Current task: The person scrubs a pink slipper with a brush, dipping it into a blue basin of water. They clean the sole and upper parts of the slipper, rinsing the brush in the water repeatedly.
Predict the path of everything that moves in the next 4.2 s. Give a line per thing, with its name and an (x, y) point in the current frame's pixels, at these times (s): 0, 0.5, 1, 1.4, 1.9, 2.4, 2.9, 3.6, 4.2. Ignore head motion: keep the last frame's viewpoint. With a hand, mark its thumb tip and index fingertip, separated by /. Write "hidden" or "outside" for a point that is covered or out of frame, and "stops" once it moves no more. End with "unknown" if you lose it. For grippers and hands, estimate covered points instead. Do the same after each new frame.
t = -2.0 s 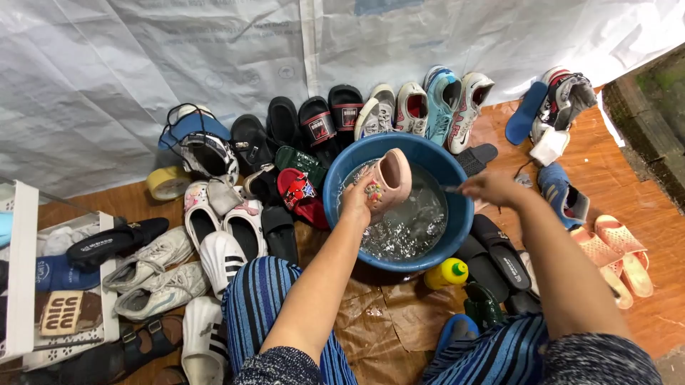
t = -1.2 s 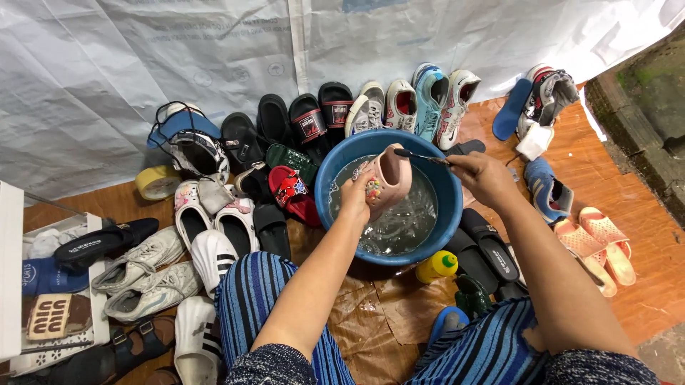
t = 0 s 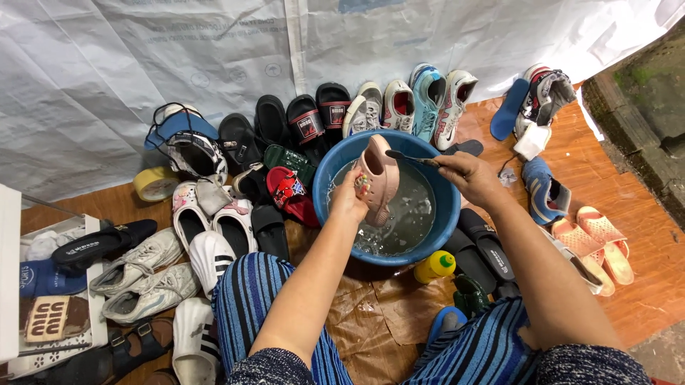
pink slipper with cartoon charms: (377, 178) (374, 174) (371, 174) (368, 172) (373, 170) (381, 179) (396, 197) (401, 177) (382, 169)
dark toothbrush-style scrub brush: (414, 159) (411, 167) (407, 168) (403, 187) (405, 173) (421, 157) (411, 147) (425, 133) (404, 141)
left hand: (360, 164)/(360, 175) (355, 160)/(356, 169) (353, 157)/(360, 165) (351, 156)/(353, 166) (357, 153)/(355, 164) (367, 168)/(361, 171) (380, 182)/(374, 184) (393, 192)/(384, 171) (374, 173)/(363, 168)
right hand: (440, 169)/(433, 160) (439, 175)/(429, 165) (433, 175)/(424, 166) (429, 188)/(418, 181) (433, 180)/(424, 172) (448, 169)/(440, 161) (419, 194)/(408, 158) (414, 167)/(416, 147) (424, 167)/(418, 147)

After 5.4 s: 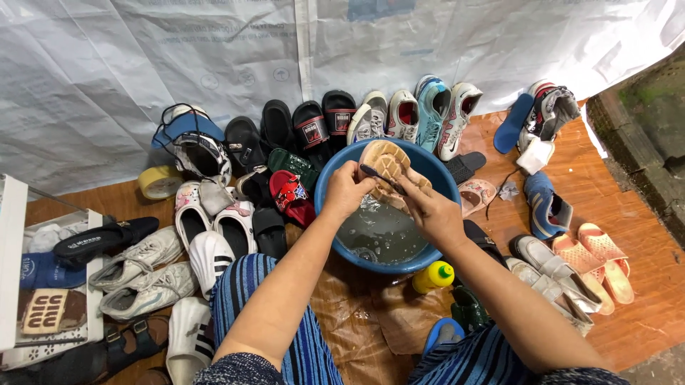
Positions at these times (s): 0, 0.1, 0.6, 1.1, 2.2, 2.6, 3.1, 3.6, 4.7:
pink slipper with cartoon charms: (390, 169) (390, 177) (379, 157) (379, 141) (377, 162) (378, 183) (360, 166) (359, 166) (364, 166)
dark toothbrush-style scrub brush: (384, 181) (401, 155) (405, 158) (421, 150) (420, 168) (401, 162) (392, 217) (391, 226) (370, 185)
left hand: (377, 179)/(363, 178) (377, 179)/(362, 177) (371, 184)/(358, 176) (364, 181)/(359, 170) (349, 177)/(350, 168) (352, 192)/(360, 179) (337, 185)/(335, 174) (334, 180)/(336, 169) (341, 184)/(339, 174)
right hand: (411, 190)/(403, 172) (419, 185)/(415, 163) (424, 186)/(420, 167) (439, 176)/(435, 157) (427, 182)/(426, 170) (415, 186)/(414, 174) (407, 231)/(408, 234) (390, 227)/(398, 229) (386, 213)/(383, 196)

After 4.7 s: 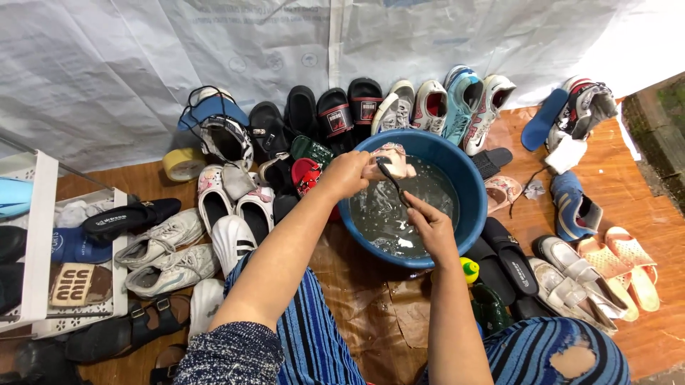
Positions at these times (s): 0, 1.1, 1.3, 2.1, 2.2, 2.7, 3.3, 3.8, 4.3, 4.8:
pink slipper with cartoon charms: (390, 163) (401, 176) (403, 174) (391, 167) (390, 165) (381, 157) (380, 157) (371, 161) (388, 145) (406, 155)
dark toothbrush-style scrub brush: (395, 183) (431, 153) (440, 154) (428, 152) (432, 153) (409, 226) (386, 184) (400, 180) (380, 182) (384, 179)
left hand: (365, 180)/(363, 170) (368, 189)/(376, 174) (379, 169)/(384, 165) (369, 174)/(357, 159) (364, 171)/(355, 157) (357, 155)/(349, 153) (356, 157)/(347, 161) (357, 167)/(346, 164) (365, 171)/(357, 157) (377, 178)/(376, 167)
right hand: (410, 212)/(407, 195) (426, 172)/(429, 173) (422, 180)/(426, 173) (408, 183)/(415, 176) (417, 177)/(426, 173) (409, 240)/(406, 231) (398, 215)/(397, 197) (409, 213)/(408, 195) (401, 216)/(394, 197) (388, 213)/(390, 193)

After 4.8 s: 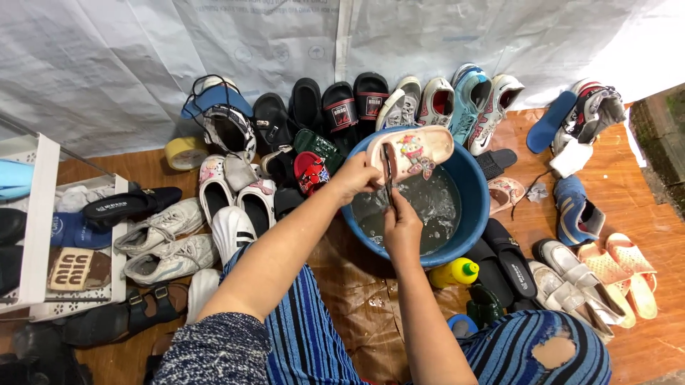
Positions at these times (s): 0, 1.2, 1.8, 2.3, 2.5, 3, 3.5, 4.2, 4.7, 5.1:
pink slipper with cartoon charms: (410, 152) (391, 134) (397, 144) (394, 148) (382, 144) (372, 147) (387, 155) (379, 149) (385, 154) (396, 157)
dark toothbrush-style scrub brush: (387, 175) (385, 177) (390, 175) (387, 177) (374, 184) (440, 167) (410, 222) (431, 182) (387, 179) (387, 170)
left hand: (380, 174)/(379, 163) (366, 148)/(361, 151) (380, 160)/(369, 164) (378, 162)/(371, 167) (366, 157)/(358, 163) (354, 144)/(345, 153) (358, 145)/(350, 150) (358, 151)/(352, 150) (370, 158)/(362, 157) (377, 166)/(365, 163)
right hand: (390, 210)/(392, 190) (397, 216)/(394, 193) (393, 210)/(394, 190) (392, 212)/(390, 190) (386, 214)/(380, 195) (445, 204)/(450, 183) (418, 231)/(421, 234) (432, 214)/(437, 197) (402, 206)/(394, 192) (395, 207)/(390, 188)

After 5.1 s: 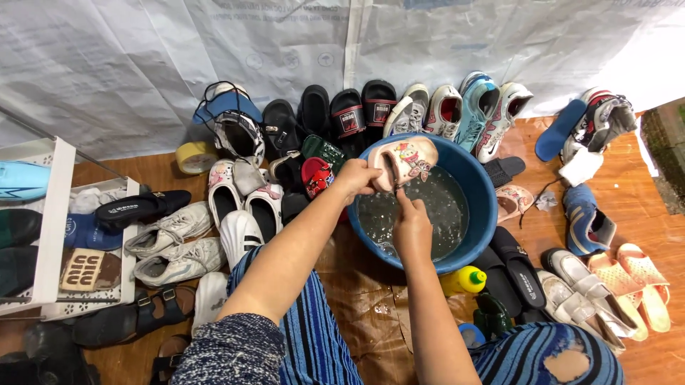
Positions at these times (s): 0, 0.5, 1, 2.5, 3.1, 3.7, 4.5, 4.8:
pink slipper with cartoon charms: (402, 161) (400, 164) (392, 162) (382, 177) (382, 177) (385, 171) stops
dark toothbrush-style scrub brush: (394, 175) (396, 184) (384, 181) (404, 189) (406, 190) (408, 190) (411, 187) (405, 196)
left hand: (384, 171)/(371, 167) (383, 188)/(380, 183) (368, 177)/(360, 170) (360, 161)/(357, 152) (358, 161)/(360, 153) (355, 157)/(357, 147) (352, 153)/(353, 144) (357, 156)/(360, 148)
right hand: (402, 212)/(397, 194) (400, 214)/(398, 193) (397, 220)/(392, 200) (412, 198)/(408, 187) (409, 199)/(405, 187) (416, 203)/(413, 194) (421, 205)/(416, 194) (415, 209)/(410, 200)

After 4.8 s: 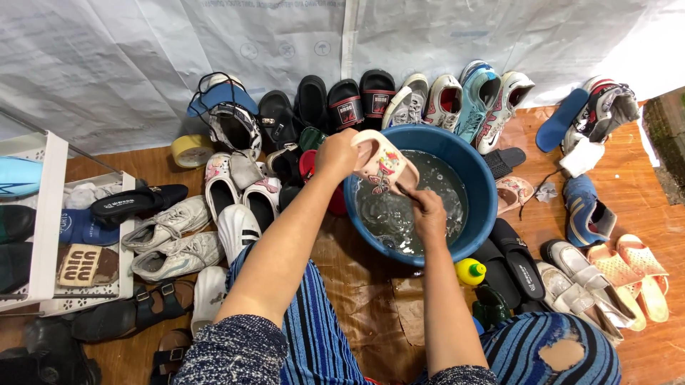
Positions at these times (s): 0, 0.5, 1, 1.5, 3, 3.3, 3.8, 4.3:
pink slipper with cartoon charms: (383, 163) (385, 164) (382, 162) (367, 152) (384, 165) (385, 171) (379, 166) (381, 160)
left hand: (356, 148)/(359, 141) (357, 150)/(361, 143) (357, 149)/(359, 142) (341, 143)/(338, 134) (358, 149)/(355, 140) (365, 154)/(363, 144) (361, 150)/(358, 139) (360, 148)/(355, 139)
right hand: (414, 203)/(409, 193) (402, 199)/(395, 188) (398, 200)/(390, 190) (428, 232)/(425, 236) (397, 189)/(390, 187) (417, 190)/(410, 179) (408, 195)/(399, 186) (404, 197)/(397, 185)

